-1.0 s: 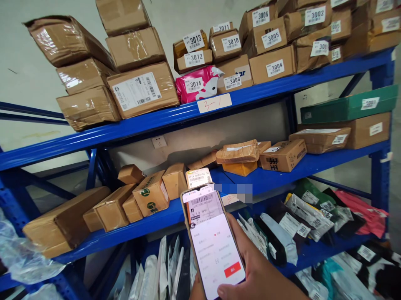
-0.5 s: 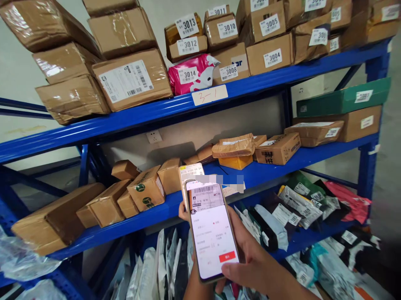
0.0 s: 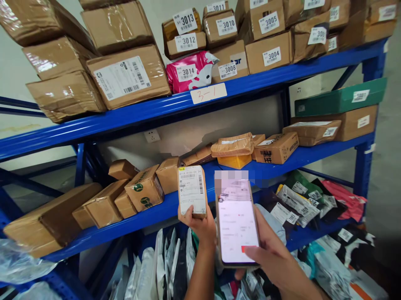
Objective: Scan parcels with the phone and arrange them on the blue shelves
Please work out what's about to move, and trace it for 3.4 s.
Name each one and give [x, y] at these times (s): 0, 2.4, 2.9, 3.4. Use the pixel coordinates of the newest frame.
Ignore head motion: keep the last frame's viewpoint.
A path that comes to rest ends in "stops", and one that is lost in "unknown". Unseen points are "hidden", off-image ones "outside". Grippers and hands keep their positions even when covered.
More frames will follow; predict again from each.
smartphone: [236, 221] hidden hidden [202, 175]

